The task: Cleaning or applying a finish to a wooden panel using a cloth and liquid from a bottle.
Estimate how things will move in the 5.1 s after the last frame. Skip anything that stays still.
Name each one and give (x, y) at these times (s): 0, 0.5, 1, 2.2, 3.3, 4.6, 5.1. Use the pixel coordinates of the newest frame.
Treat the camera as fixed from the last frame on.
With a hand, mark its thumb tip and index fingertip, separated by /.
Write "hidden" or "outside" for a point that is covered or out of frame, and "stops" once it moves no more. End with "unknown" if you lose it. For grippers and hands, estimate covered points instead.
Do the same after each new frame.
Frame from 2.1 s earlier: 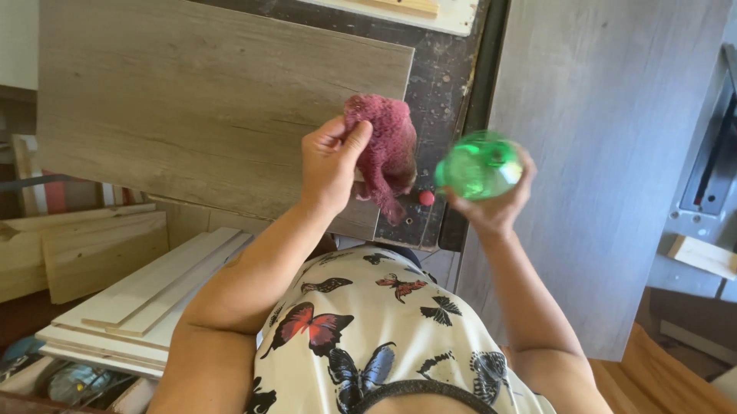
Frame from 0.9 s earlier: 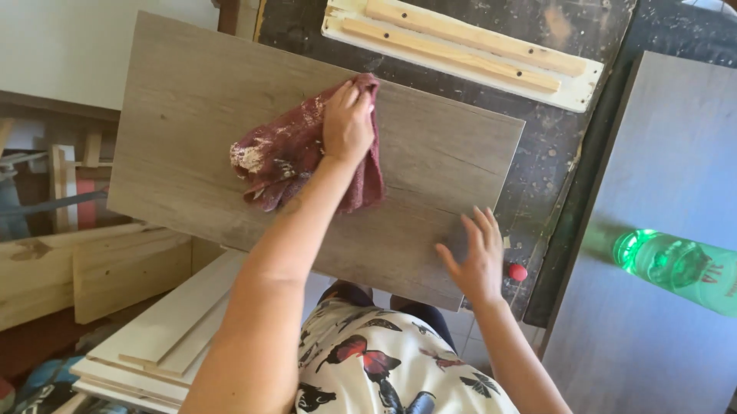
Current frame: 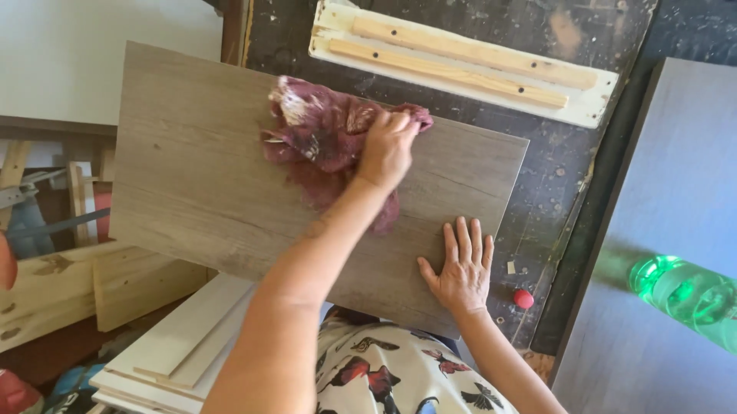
maroon cloth rag: (332, 140) (302, 141) (353, 139) (322, 123) (205, 105) (192, 101) (121, 119)
left hand: (403, 127)/(408, 127) (382, 118)/(387, 117) (435, 137)/(439, 138) (410, 120)/(414, 116) (284, 95)/(290, 93) (272, 87)/(284, 77) (149, 59)/(156, 51)
right hand: (418, 257)/(447, 222) (417, 258)/(445, 223) (417, 259)/(443, 223) (419, 260)/(442, 224) (418, 159)/(450, 119) stops

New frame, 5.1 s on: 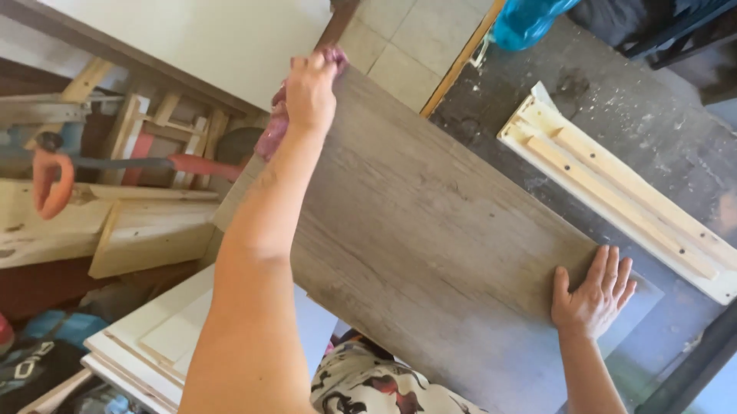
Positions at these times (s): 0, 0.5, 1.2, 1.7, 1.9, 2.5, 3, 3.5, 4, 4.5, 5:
maroon cloth rag: (276, 121) (280, 109) (282, 140) (277, 142) (335, 111) (330, 120) (400, 178) (471, 225) (532, 256) (547, 269) (556, 284)
left hand: (334, 78)/(341, 73) (343, 78)/(341, 81) (370, 116)/(377, 108) (347, 87)/(358, 73) (412, 136)/(414, 139) (412, 130)/(415, 124) (493, 202)/(496, 203) (558, 254)/(563, 251) (615, 292)/(619, 291) (609, 317)/(603, 316) (585, 351)/(582, 351)
right hand: (561, 273)/(604, 251) (562, 271)/(605, 249) (561, 272)/(605, 251) (560, 272)/(604, 251) (562, 272)/(605, 250) (560, 274)/(608, 253) (553, 272)/(608, 254) (566, 316)/(624, 305) outside/(564, 406) outside/(557, 413) outside

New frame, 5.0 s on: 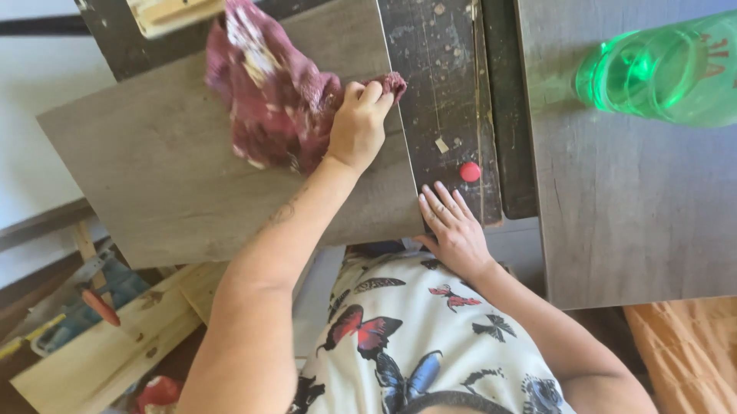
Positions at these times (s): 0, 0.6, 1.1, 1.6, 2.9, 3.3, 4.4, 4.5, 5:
maroon cloth rag: (274, 98) (338, 152) (313, 184) (294, 201) (307, 224) (282, 254) (267, 264) (245, 265) (188, 276)
left hand: (387, 117)/(389, 119) (404, 231)/(406, 229) (392, 242)/(400, 239) (368, 251)/(371, 248) (407, 246)/(407, 242) (372, 245)/(375, 243) (245, 254)/(247, 253) (229, 255)/(224, 255) (196, 267)/(199, 267)
right hand: (413, 242)/(418, 201) (420, 235)/(425, 199) (405, 199)/(382, 167) (428, 216)/(388, 171) (428, 247)/(387, 174) (405, 245)/(387, 169) (385, 240)/(344, 180) (384, 238)/(344, 179) (377, 239)/(350, 174)

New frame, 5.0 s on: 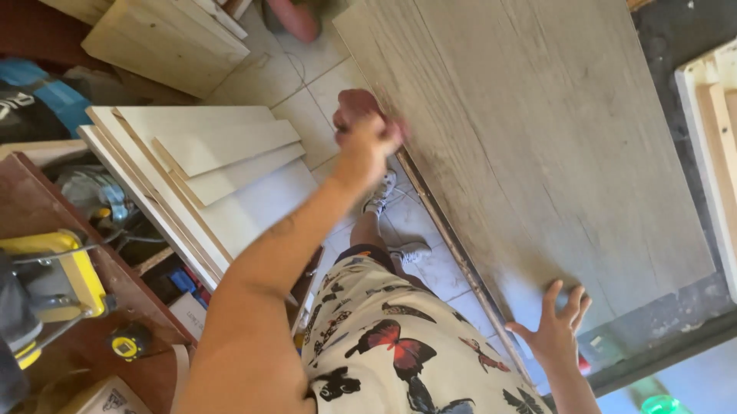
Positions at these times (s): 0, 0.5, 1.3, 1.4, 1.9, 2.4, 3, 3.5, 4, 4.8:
maroon cloth rag: (362, 113) (347, 79) outside outside outside outside outside outside outside (384, 50)
left hand: (384, 126)/(384, 130) (374, 116)/(381, 115) (355, 31)/(348, 29) (368, 20)/(362, 20) (367, 26)/(364, 20) outside outside outside (388, 0)/outside (398, 14)/(401, 11)
right hand: (505, 322)/(556, 280) (508, 325)/(558, 282) (532, 116)/(589, 99) (533, 112)/(591, 95) (530, 103)/(590, 95) (527, 106)/(585, 101) (532, 99)/(589, 96) (533, 97)/(591, 93) (534, 93)/(594, 89) (427, 193)/(461, 166)

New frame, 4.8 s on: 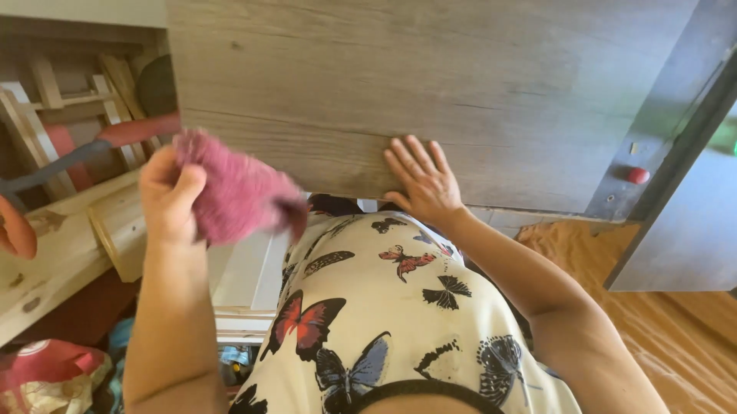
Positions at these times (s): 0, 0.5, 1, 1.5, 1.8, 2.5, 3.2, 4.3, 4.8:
maroon cloth rag: (236, 193) (380, 151) (515, 119) (517, 122) (513, 124) (512, 130) (504, 157) (525, 157) (525, 157)
red bottle cap: (636, 175) (636, 175) (636, 175) (636, 175) (636, 175) (636, 175) (636, 175) (636, 175) (616, 152)
left hand: (214, 167)/(214, 156) (458, 120)/(463, 101) (559, 122)/(568, 109) (558, 122)/(566, 110) (554, 123)/(565, 111) (559, 127)/(576, 114) (566, 133)/(597, 114) (610, 193)/(647, 184) (603, 152)/(623, 147)
right hand: (382, 197)/(385, 152) (555, 209)/(600, 199) (565, 214)/(572, 211) (569, 208)/(567, 206) (570, 209)/(568, 208) (575, 215)/(571, 211) outside (619, 278)/(666, 277) (665, 274)/(695, 282)

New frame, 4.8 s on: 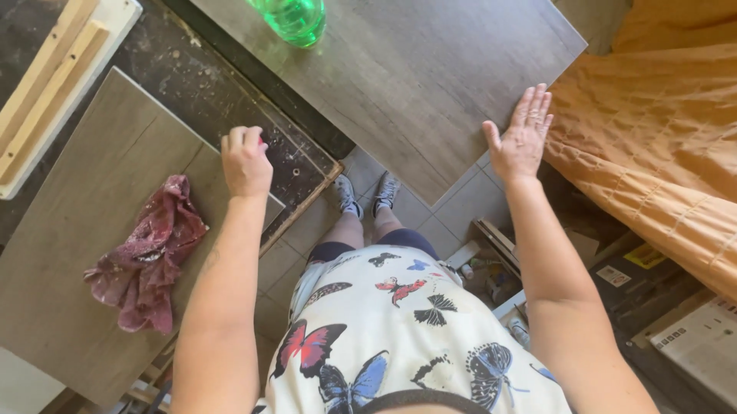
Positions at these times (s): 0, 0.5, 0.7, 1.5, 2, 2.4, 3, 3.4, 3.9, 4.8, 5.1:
maroon cloth rag: (147, 255) (129, 274) (127, 276) (129, 248) (74, 220) (147, 183) (10, 219) (42, 244) (125, 297) (406, 118) (436, 103)
green plastic bottle: (290, 18) (290, 18) (290, 18) outside (231, 185) (225, 219) (152, 185) (137, 70) (141, 88) (215, 67) (215, 67)
red bottle cap: (260, 141) (242, 146) stops
left hand: (265, 145)/(260, 132) (208, 204)/(169, 188) (193, 210)/(155, 196) (138, 220)/(137, 214) (154, 196)/(127, 186) (180, 183)/(178, 179) (81, 196)/(56, 190) (20, 248)/(32, 237) (60, 316)/(71, 298) (490, 155)/(497, 141) (498, 140)/(521, 126)
right hand: (479, 124)/(525, 90) (436, 190)/(472, 158) (414, 217)/(447, 183) (269, 43)/outside (246, 222)/(215, 158) (197, 246)/(233, 206) (186, 215)/(152, 148) (155, 100)/(147, 26) (165, 120)/(174, 53) (445, 175)/(462, 152) (437, 181)/(457, 156)

